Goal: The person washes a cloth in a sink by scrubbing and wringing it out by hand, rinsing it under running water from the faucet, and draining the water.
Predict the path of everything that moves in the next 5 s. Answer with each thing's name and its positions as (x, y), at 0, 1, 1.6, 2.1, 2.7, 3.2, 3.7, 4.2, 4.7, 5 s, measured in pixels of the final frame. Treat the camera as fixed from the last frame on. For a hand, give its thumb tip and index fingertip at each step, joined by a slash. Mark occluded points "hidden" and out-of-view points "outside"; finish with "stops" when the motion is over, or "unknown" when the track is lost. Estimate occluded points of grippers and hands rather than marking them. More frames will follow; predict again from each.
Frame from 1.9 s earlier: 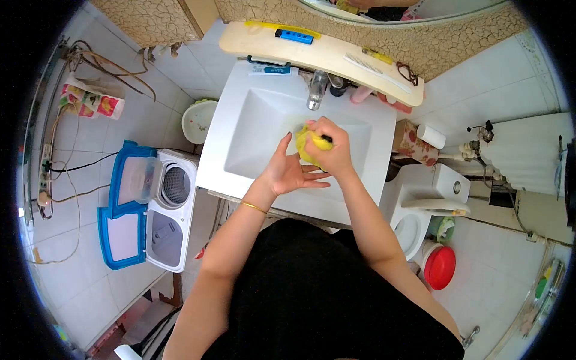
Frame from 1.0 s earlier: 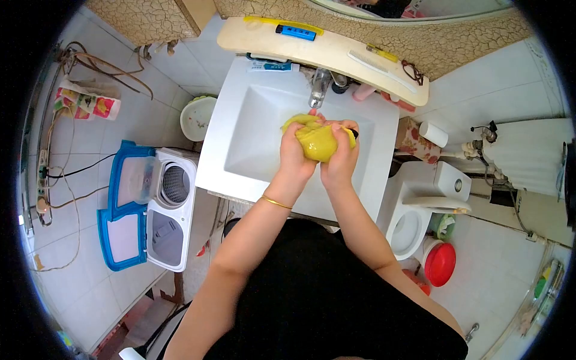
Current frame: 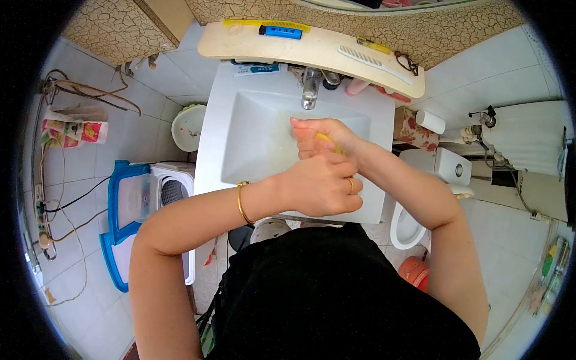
yellow and gray cloth: (326, 141) (294, 142) (305, 154) (341, 138) (346, 97) (324, 88) (307, 85) (269, 60) (282, 67) (239, 86)
left hand: (340, 206)/(337, 199) (272, 135)/(275, 119) (269, 139)/(263, 131) (299, 132)/(305, 116) (245, 31)/(249, 24) (243, 26)/(246, 20) (267, 35)/(265, 24) (244, 21)/(242, 14) (242, 20)/(242, 12) (245, 29)/(246, 19)
right hand: (295, 117)/(314, 134) (326, 125)/(307, 129) (352, 163)/(360, 143) (361, 138)/(352, 112) (339, 98)/(350, 79) (318, 86)/(322, 75) (303, 81)/(313, 61) (263, 59)/(286, 31) (222, 69)/(228, 46) (237, 85)/(226, 66)

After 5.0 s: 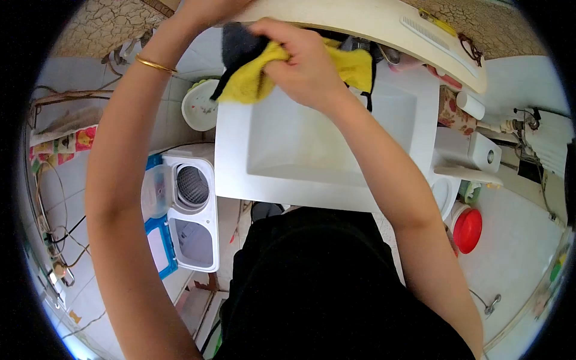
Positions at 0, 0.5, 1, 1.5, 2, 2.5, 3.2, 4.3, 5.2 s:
yellow and gray cloth: (270, 65) (447, 129) (472, 189) (480, 203) hidden hidden hidden hidden hidden
left hand: outside outside (280, 168)/(267, 150) (261, 175)/(234, 170) (406, 200)/(395, 185) (454, 202)/(451, 184) (339, 124)/(314, 122) (325, 108)/(329, 100) (277, 110)/(284, 100)
right hand: (266, 62)/(246, 35) (503, 143)/(499, 114) (505, 184)/(500, 175) (506, 199)/(497, 189) unknown

